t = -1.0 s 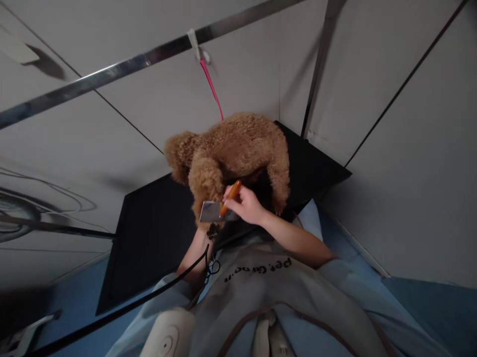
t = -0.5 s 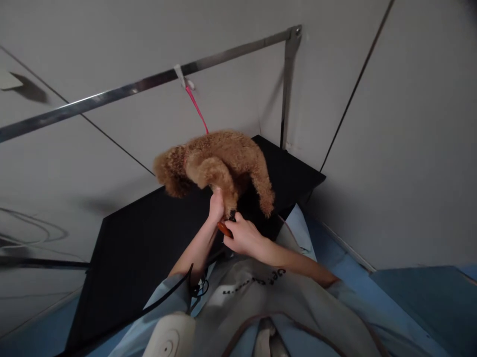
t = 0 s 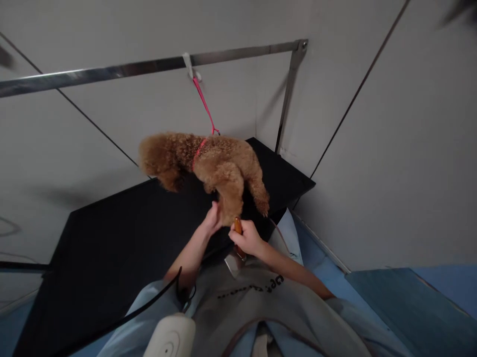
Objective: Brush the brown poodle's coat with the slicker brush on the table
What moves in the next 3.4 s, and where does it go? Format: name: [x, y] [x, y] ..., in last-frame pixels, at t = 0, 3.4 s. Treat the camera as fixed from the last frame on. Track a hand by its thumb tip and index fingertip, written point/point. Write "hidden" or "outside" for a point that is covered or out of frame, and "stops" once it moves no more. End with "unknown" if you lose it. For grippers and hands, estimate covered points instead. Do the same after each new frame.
slicker brush with orange-brown handle: [238, 252] [214, 217]
right hand: [230, 232]/[233, 236] [216, 211]/[219, 207]

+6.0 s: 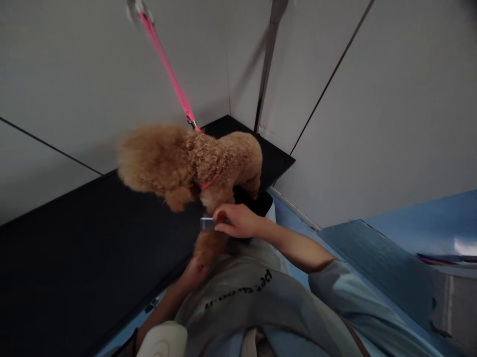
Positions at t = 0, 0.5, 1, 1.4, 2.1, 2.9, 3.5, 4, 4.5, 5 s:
slicker brush with orange-brown handle: [215, 223] [235, 189] [233, 195] [241, 194] [247, 165] [230, 229] [250, 262] [196, 170] [228, 101] [243, 103]
brown poodle: hidden hidden [204, 159] [205, 157] [192, 148] [188, 147] [204, 137] [230, 107] [258, 15] [286, 14]
right hand: [221, 215]/[222, 210] [227, 203]/[229, 198] [234, 204]/[237, 199] [235, 204]/[237, 199] [250, 175]/[250, 174] [212, 218]/[220, 222] [248, 251]/[241, 257] [210, 194]/[199, 185] [227, 132]/[215, 117] [241, 121]/[253, 86]

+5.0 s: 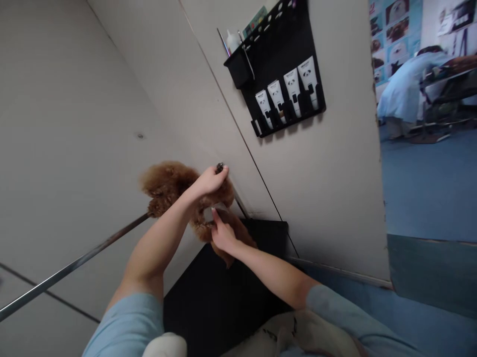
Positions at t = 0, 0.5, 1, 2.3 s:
slicker brush with orange-brown handle: [212, 218] [224, 219] [226, 188] [220, 220]
brown poodle: [200, 206] [208, 200] [209, 198] [206, 197]
left hand: [229, 165]/[221, 178] [227, 143]/[227, 156] [234, 154]/[231, 167] [231, 151]/[232, 167]
right hand: [214, 227]/[214, 209] [223, 219]/[226, 203] [227, 210]/[227, 190] [216, 215]/[216, 221]

